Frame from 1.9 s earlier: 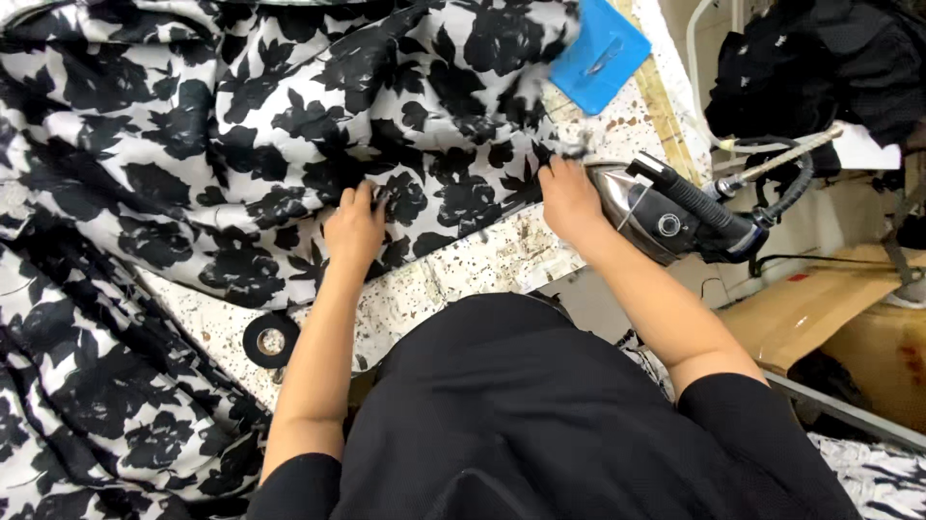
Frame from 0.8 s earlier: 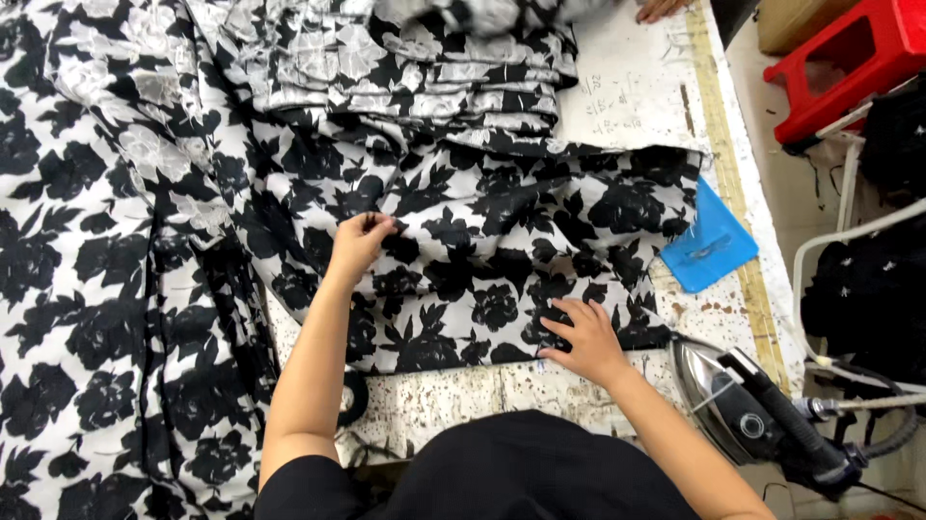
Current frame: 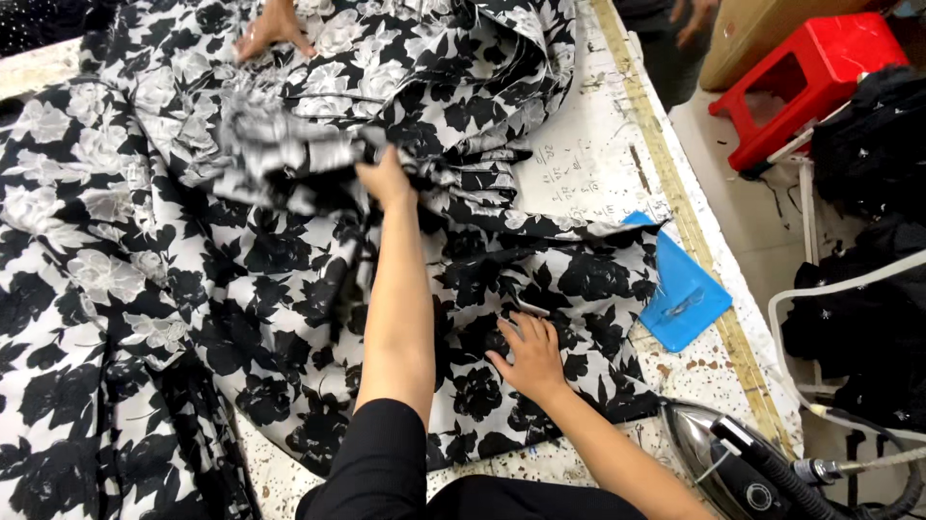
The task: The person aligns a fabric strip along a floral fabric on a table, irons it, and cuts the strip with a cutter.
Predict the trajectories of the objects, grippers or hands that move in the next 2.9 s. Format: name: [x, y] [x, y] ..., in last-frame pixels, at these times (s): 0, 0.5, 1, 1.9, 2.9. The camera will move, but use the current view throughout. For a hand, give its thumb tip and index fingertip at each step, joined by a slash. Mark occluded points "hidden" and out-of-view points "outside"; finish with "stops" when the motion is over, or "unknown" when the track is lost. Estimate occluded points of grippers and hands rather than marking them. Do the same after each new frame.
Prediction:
black and white floral fabric: [463, 325] [446, 314] [423, 313] [474, 251] [444, 246]
left hand: [396, 147]/[373, 154] [425, 175]/[406, 145] [261, 240]/[251, 237] [504, 158]/[501, 143] [369, 30]/[389, 23]
right hand: [489, 350]/[499, 322] [489, 345]/[500, 317] [493, 347]/[504, 319] [486, 347]/[494, 307] [473, 319]/[480, 298]

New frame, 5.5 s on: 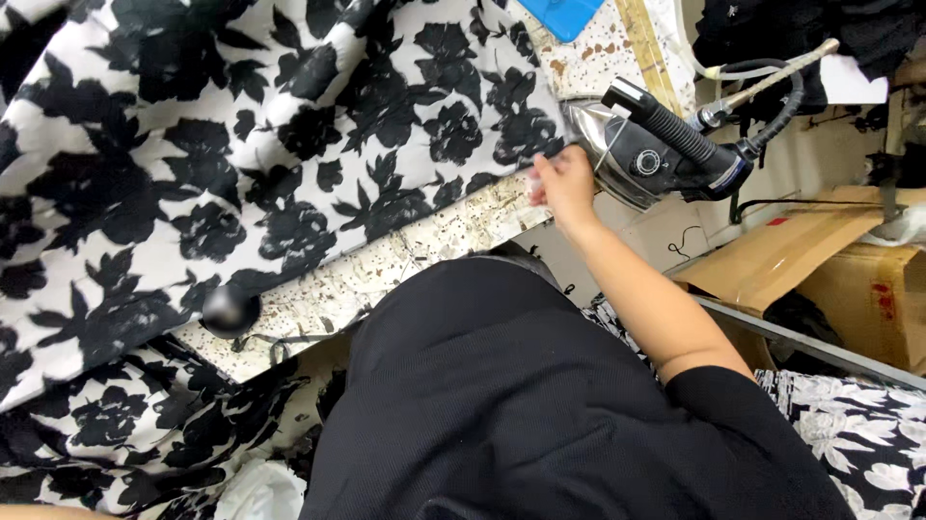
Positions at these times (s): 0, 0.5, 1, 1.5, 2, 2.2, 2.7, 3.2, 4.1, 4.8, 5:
black and white floral fabric: [275, 144] [270, 166] [213, 207] [312, 170] stops
thin dark fabric strip: [282, 344] [282, 344] [282, 344] [315, 340] [388, 293] [404, 281] [424, 265] [477, 259] [527, 184] [507, 198] [457, 217]
small thread cutter: hidden hidden hidden hidden hidden hidden hidden hidden [493, 193] [468, 209] [361, 252]
right hand: [538, 157]/[548, 156] [504, 215]/[505, 179] [501, 220]/[499, 193] [417, 280]/[415, 277] [413, 314]/[378, 285] [435, 293]/[420, 288] [506, 244]/[500, 245] [487, 263]/[482, 266] [578, 186]/[597, 187] [540, 213]/[542, 181] [538, 212]/[544, 183]

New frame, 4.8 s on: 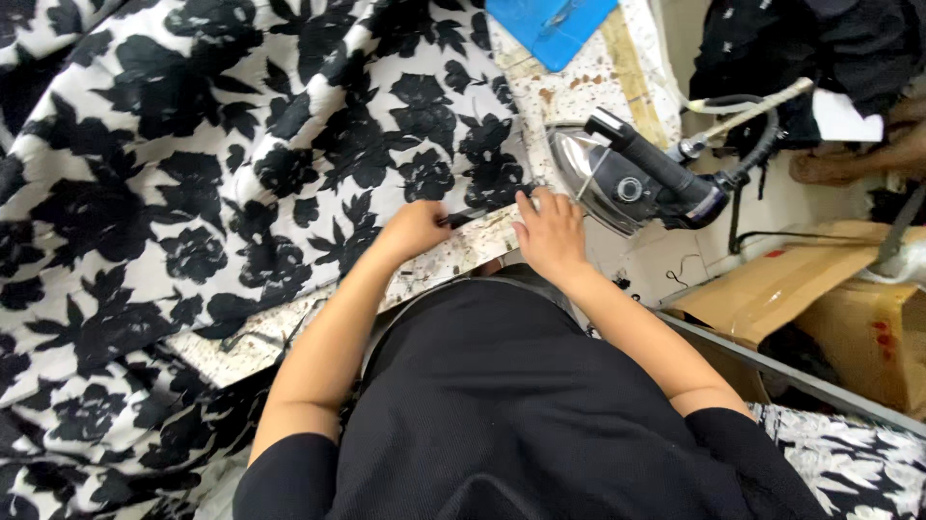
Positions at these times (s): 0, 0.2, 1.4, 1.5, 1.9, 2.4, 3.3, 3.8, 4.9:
thin dark fabric strip: [485, 211] [434, 227] [429, 234] [429, 234] [429, 235] [424, 236] [434, 227] stops
small thread cutter: [450, 221] [338, 259] stops
left hand: [451, 231]/[445, 224] [359, 269]/[358, 263] [338, 271]/[334, 271] [341, 270]/[335, 272] stops
right hand: [515, 227]/[518, 196] [513, 226]/[519, 198] [496, 237]/[509, 201] [495, 233]/[511, 198] [508, 217]/[510, 213] [488, 213]/[493, 201] [537, 205]/[525, 197] [514, 212]/[516, 195] [529, 220]/[536, 208]

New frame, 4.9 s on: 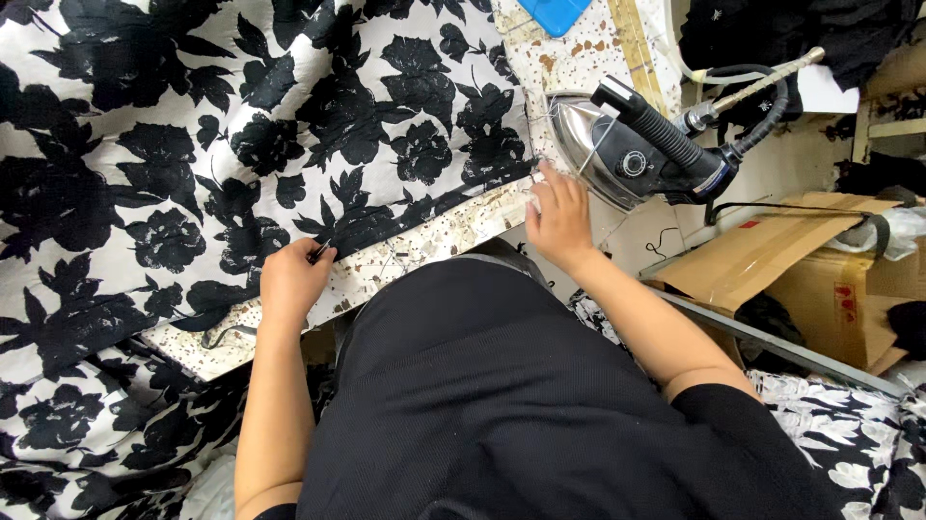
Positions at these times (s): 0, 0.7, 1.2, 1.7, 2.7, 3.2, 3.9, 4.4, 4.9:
steam iron: [637, 150] [637, 150] [637, 150] [637, 150] [631, 144] [571, 172] [489, 186] [446, 202] [406, 216]
thin dark fabric strip: [430, 209] [424, 212] [422, 214] [418, 215] [423, 211] [410, 220] [375, 235] [357, 239] [331, 245]
left hand: [333, 255]/[326, 257] [328, 255]/[325, 255] [322, 262]/[322, 263] [323, 258]/[318, 256] [323, 252]/[313, 257] stops
right hand: [526, 202]/[533, 189] [488, 220]/[504, 174] [486, 224]/[501, 173] [485, 221]/[500, 171] [586, 109]/[627, 89] [531, 174]/[559, 141] [438, 216]/[463, 170] [395, 239]/[422, 192] [358, 254]/[387, 213]

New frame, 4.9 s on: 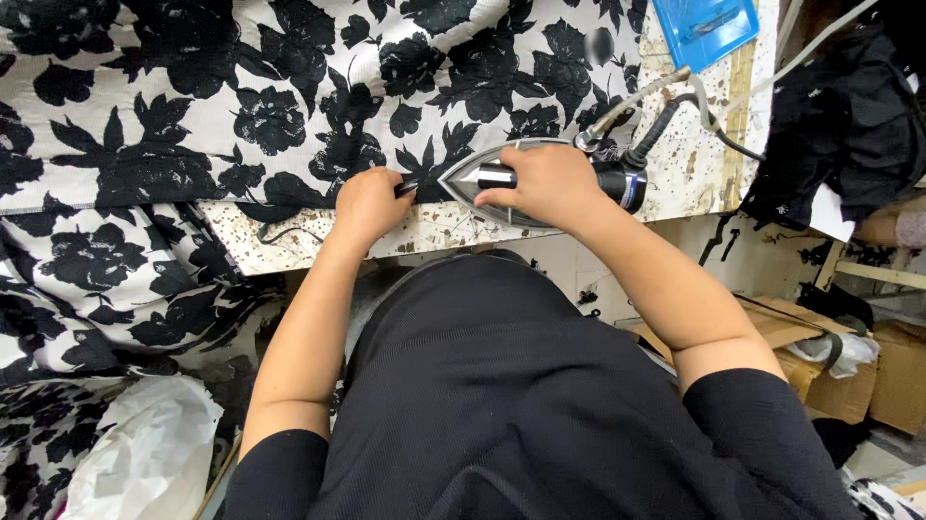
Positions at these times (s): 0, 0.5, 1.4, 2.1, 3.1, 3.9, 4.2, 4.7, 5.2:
steam iron: [535, 182] [568, 191] [749, 188] [747, 199] [732, 194] [556, 193] [516, 188] [497, 179] [513, 178]
thin dark fabric strip: [427, 186] [446, 189] [505, 186] [430, 196] [483, 189] [439, 191] [421, 192] [405, 190] [409, 190]
small thread cutter: [405, 186] [405, 185] [396, 183] [412, 206] [391, 195] [373, 192] [371, 195] [374, 193] [379, 198]
left hand: [411, 198]/[400, 188] [411, 197]/[401, 192] [407, 196]/[393, 186] [422, 223]/[399, 201] [393, 203]/[382, 199] [370, 201]/[383, 193] [370, 199]/[380, 193] [376, 198]/[383, 196] [377, 206]/[383, 191]
right hand: [479, 200]/[510, 174] [511, 214]/[544, 175] [694, 164]/[732, 158] [438, 195]/[437, 186] [711, 165]/[724, 175] [513, 205]/[545, 177] [472, 195]/[506, 170] [441, 207]/[478, 169] [454, 211]/[488, 167]

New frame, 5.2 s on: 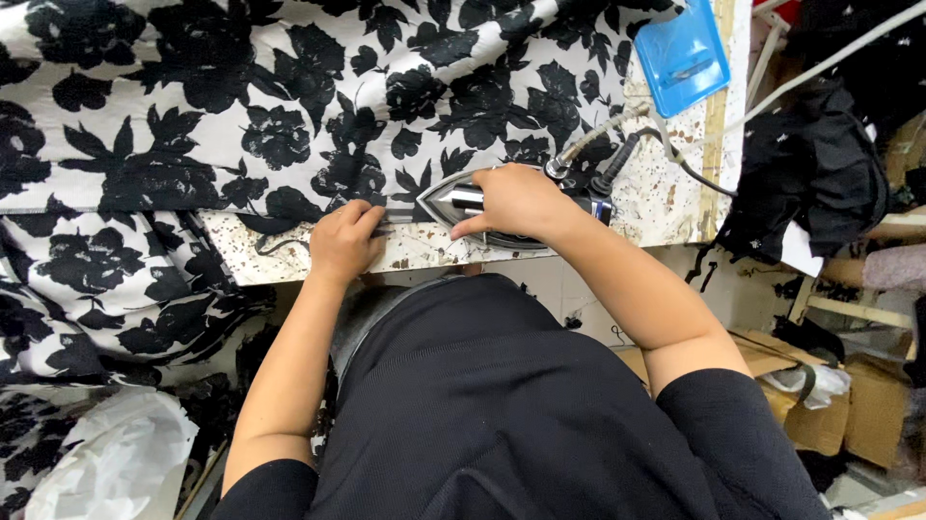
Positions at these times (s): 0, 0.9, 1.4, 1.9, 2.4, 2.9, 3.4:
black and white floral fabric: [333, 113] [333, 113] [333, 113] [333, 113] [333, 113] [333, 113] [315, 80]
steam iron: [506, 207] [708, 226] stops
thin dark fabric strip: [405, 214] [472, 211] [420, 211] [433, 212] [441, 211] [478, 243] [472, 244]
small thread cutter: [376, 220] [366, 223] [379, 222] [444, 230] [450, 230] [426, 238] [430, 216]
left hand: [374, 227]/[381, 214] [351, 235]/[365, 211] [378, 216]/[385, 207] [453, 234]/[441, 220] [455, 228]/[452, 219] [430, 245]/[429, 214] [429, 212]/[439, 198]
right hand: [450, 235]/[483, 195] [683, 186]/[705, 206] [439, 214]/[426, 202] [440, 205]/[440, 201] [439, 208]/[439, 205] [516, 247]/[521, 245] [566, 213]/[566, 200]

